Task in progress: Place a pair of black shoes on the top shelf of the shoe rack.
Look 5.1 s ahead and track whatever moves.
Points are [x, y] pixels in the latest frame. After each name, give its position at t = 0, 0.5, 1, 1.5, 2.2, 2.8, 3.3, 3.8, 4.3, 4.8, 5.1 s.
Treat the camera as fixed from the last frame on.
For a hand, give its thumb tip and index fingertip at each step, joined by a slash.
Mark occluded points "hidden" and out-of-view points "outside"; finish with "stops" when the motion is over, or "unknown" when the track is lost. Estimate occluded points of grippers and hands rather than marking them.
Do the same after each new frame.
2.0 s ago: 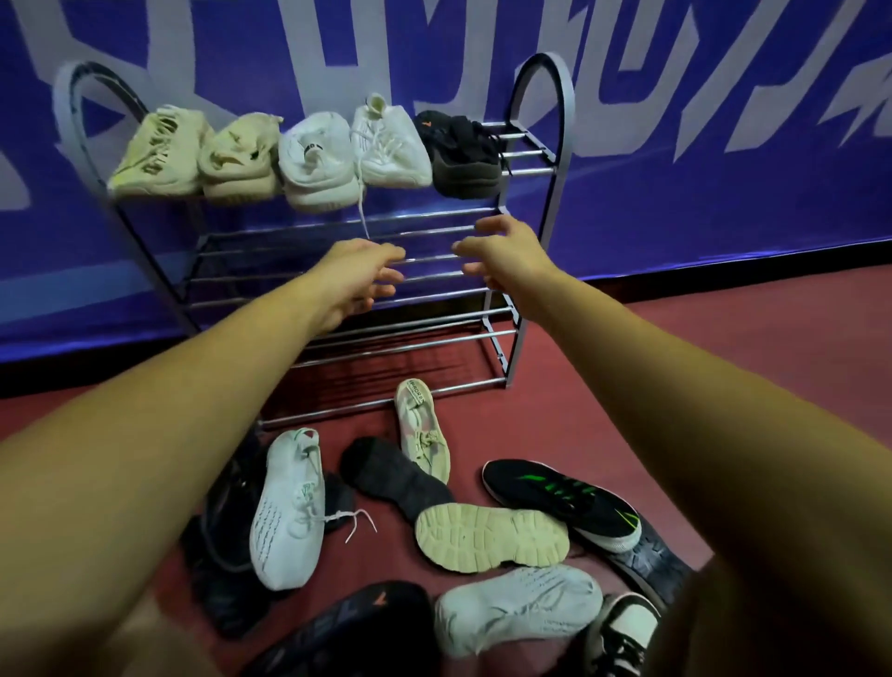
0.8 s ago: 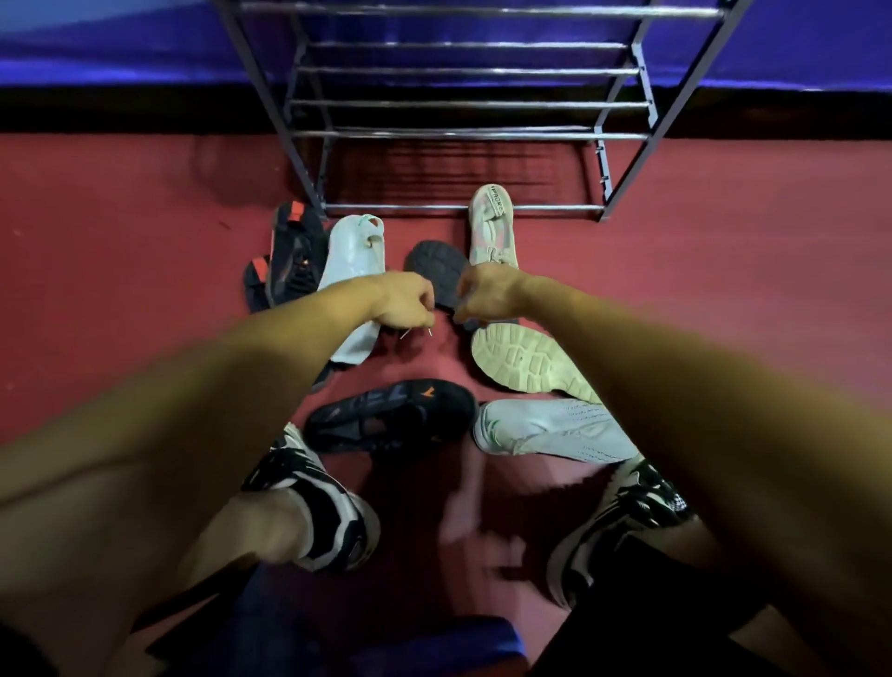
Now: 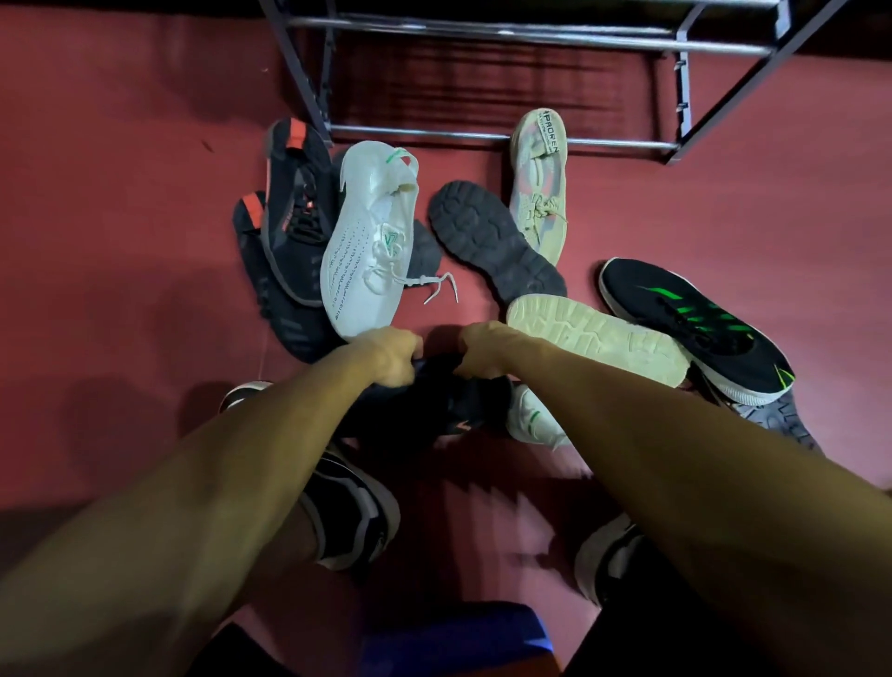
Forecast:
black shoe with orange chevrons: [422, 405] [424, 404] [457, 370] [569, 230] outside hidden hidden hidden hidden hidden hidden
left hand: [411, 375]/[418, 361] [400, 364]/[427, 353] [429, 322]/[454, 301] [517, 176]/[539, 138] outside unknown
right hand: [464, 369]/[467, 361] [465, 364]/[471, 358] [496, 312]/[503, 305] [649, 77]/[628, 75] unknown

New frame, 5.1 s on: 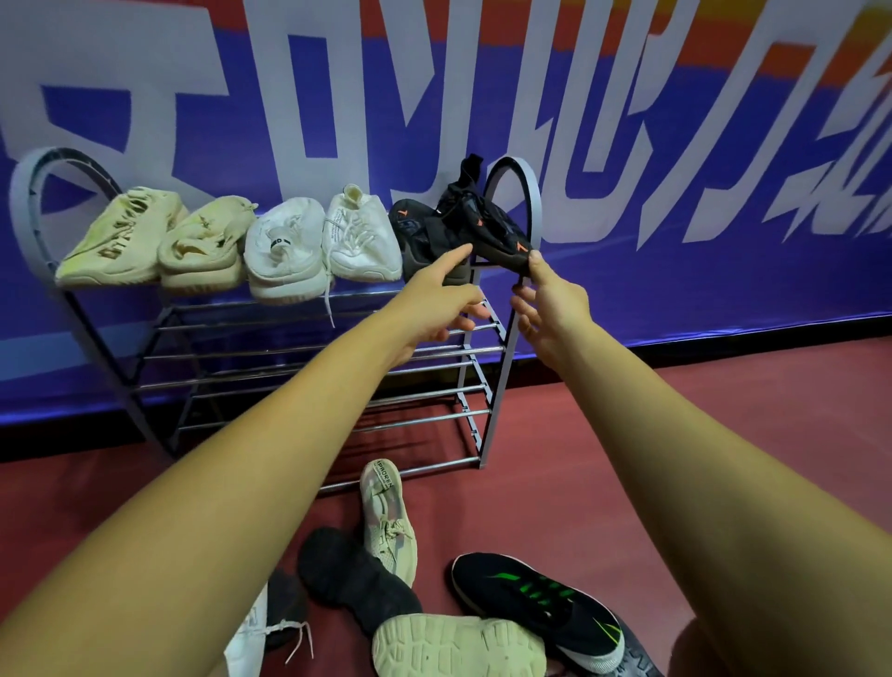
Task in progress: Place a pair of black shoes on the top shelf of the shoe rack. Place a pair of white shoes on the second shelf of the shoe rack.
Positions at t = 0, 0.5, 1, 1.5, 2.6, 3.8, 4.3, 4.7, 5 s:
white knit sneaker with green accent: [249, 635] [249, 635] [249, 635] [249, 635] [218, 600] [147, 394] [178, 359] [175, 343] [173, 338]
left hand: [479, 295]/[471, 244] [380, 362]/[385, 353] [259, 458]/[264, 451] [213, 558]/[218, 545] [200, 644]/[192, 642] [120, 458]/[161, 404] [161, 416]/[164, 361] [167, 390]/[159, 370] [161, 381]/[161, 372]
right hand: [531, 253]/[521, 275] [405, 349]/[411, 356] [286, 438]/[303, 437] [264, 554]/[278, 545] [273, 616]/[253, 607] [182, 424]/[180, 391] [220, 419]/[214, 402] [201, 392]/[225, 377] [195, 378]/[215, 375]

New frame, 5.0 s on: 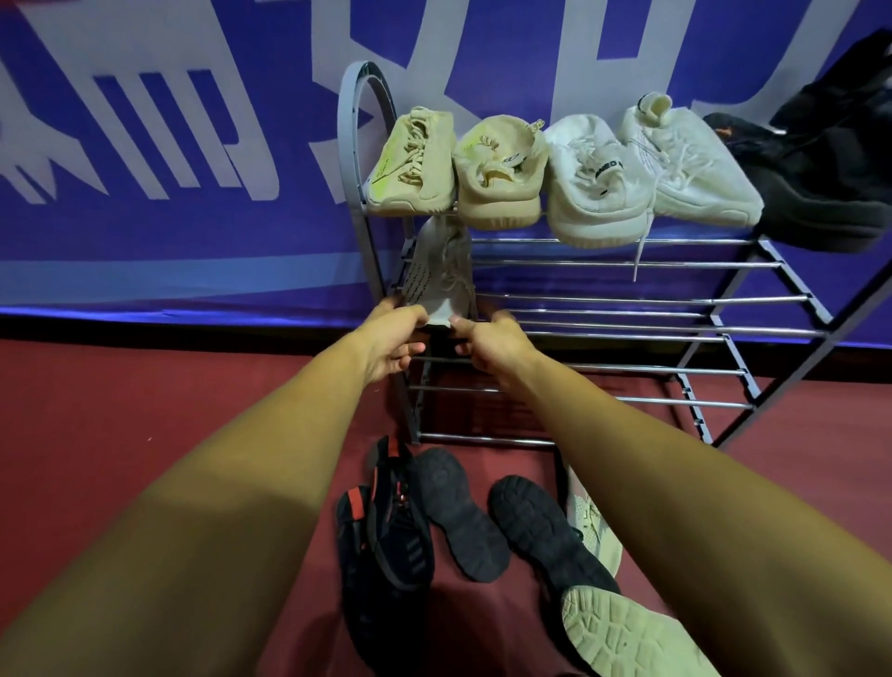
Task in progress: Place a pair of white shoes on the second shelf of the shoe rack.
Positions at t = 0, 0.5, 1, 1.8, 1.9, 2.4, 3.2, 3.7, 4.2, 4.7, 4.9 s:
white knit sneaker with green accent: outside outside outside outside outside outside [610, 536] [591, 477] [587, 482] [574, 427] [563, 422]
left hand: [426, 317]/[419, 305] [476, 398]/[480, 398] [595, 577]/[597, 567] outside outside outside [544, 446]/[549, 399] [549, 434]/[536, 345] [545, 429]/[523, 421] [553, 420]/[543, 421] [564, 436]/[529, 441]
right hand: [455, 318]/[469, 317] [534, 412]/[533, 403] [632, 589]/[630, 578] outside outside outside [612, 450]/[618, 460] [603, 388]/[617, 393] [583, 398]/[592, 399] [567, 463]/[576, 448] [593, 471]/[578, 443]

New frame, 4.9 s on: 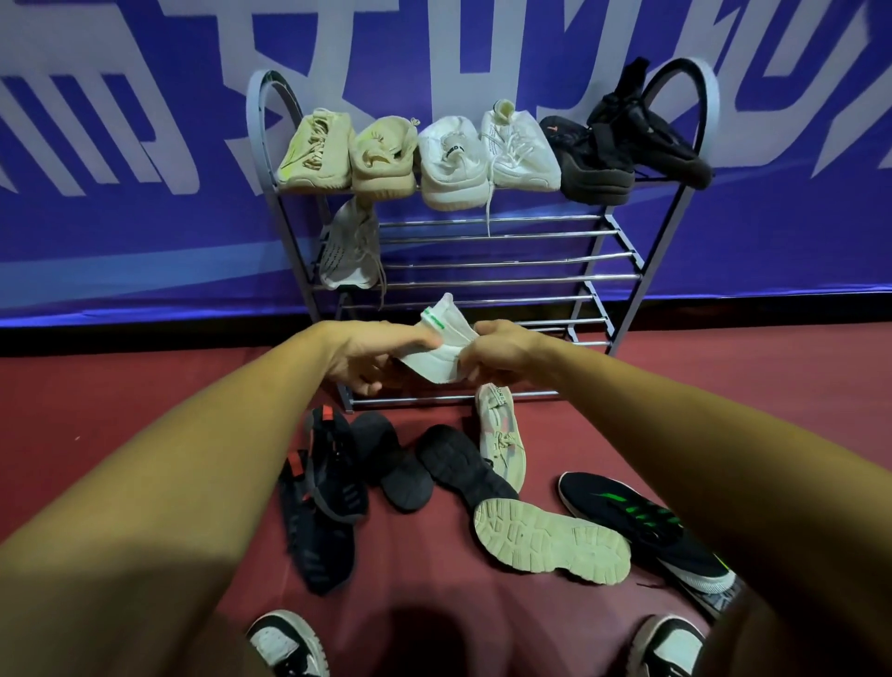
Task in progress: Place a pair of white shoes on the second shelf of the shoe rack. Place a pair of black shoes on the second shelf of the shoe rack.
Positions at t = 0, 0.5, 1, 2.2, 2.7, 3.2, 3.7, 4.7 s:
white knit sneaker with green accent: [443, 342] [429, 338] [413, 284] [406, 253] stops
black sneaker with red heel tab: [334, 465] [334, 465] [334, 465] [334, 465] [334, 465] [334, 465] [330, 459] [351, 435]
left hand: [440, 347]/[418, 357] [431, 383]/[420, 375] [417, 316]/[421, 313] [403, 268]/[391, 267] [392, 317]/[378, 295] [343, 415]/[338, 403] [327, 485]/[336, 457] [336, 418]/[332, 439]
right hand: [465, 373]/[456, 358] [456, 342]/[460, 333] [439, 311]/[450, 303] [415, 296]/[428, 282] [416, 320]/[423, 303] [363, 420]/[367, 417] [352, 482]/[362, 484] [369, 431]/[377, 447]

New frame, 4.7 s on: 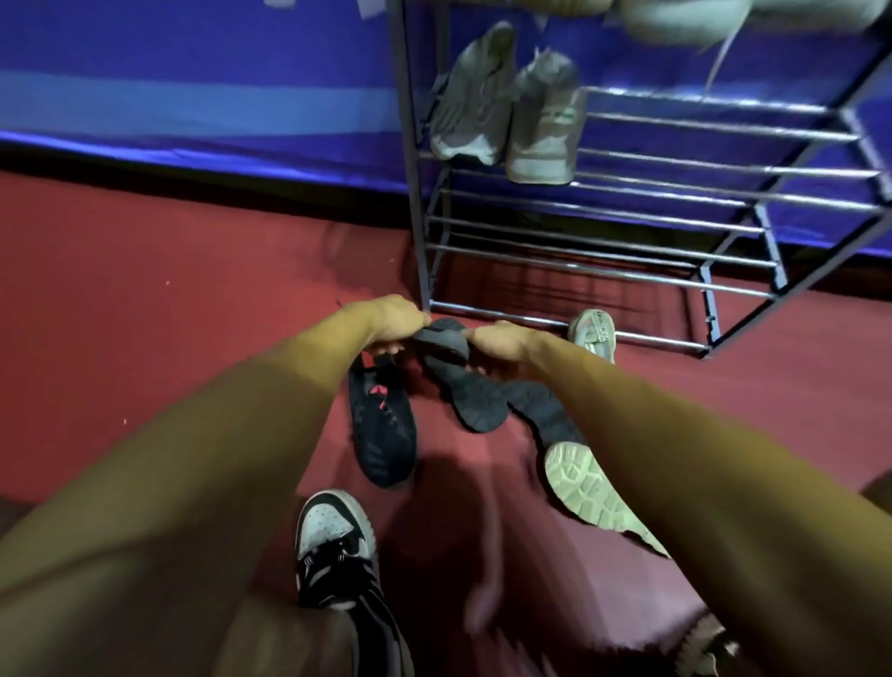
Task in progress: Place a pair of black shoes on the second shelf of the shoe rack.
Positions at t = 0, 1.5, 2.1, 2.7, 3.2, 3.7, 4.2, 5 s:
black sneaker with red heel tab: [436, 342] [605, 231] [626, 172] [628, 156] [618, 150] [620, 149] stops
left hand: [422, 319]/[414, 342] [605, 269]/[577, 267] [623, 185]/[603, 170] [632, 190]/[629, 179] [621, 176]/[613, 155] [594, 203]/[585, 172] [503, 279]/[504, 265] [372, 382]/[376, 371]
right hand: [457, 342]/[465, 363] [649, 213]/[656, 244] [689, 161]/[674, 185] [648, 228]/[669, 167] [623, 206]/[654, 169] [618, 209]/[630, 212] [530, 279]/[541, 290] [402, 385]/[419, 390]

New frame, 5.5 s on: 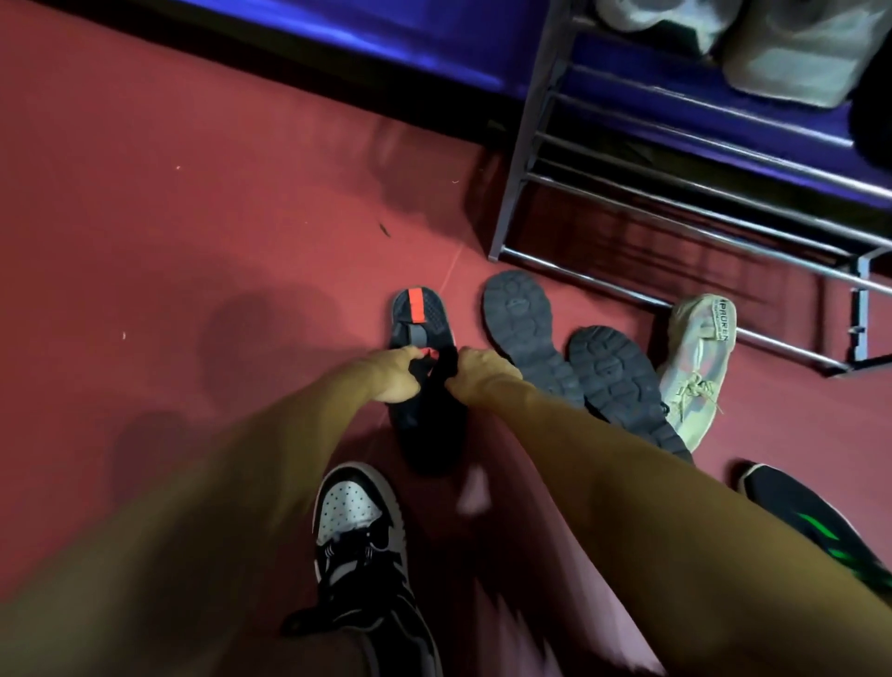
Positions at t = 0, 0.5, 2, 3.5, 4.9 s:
black sneaker with red heel tab: [425, 380] [436, 397] outside outside outside
left hand: [409, 383]/[422, 349] [437, 367]/[426, 357] outside outside [847, 437]/[835, 439]
right hand: [445, 377]/[461, 364] [467, 384]/[475, 376] outside outside [886, 446]/[885, 453]

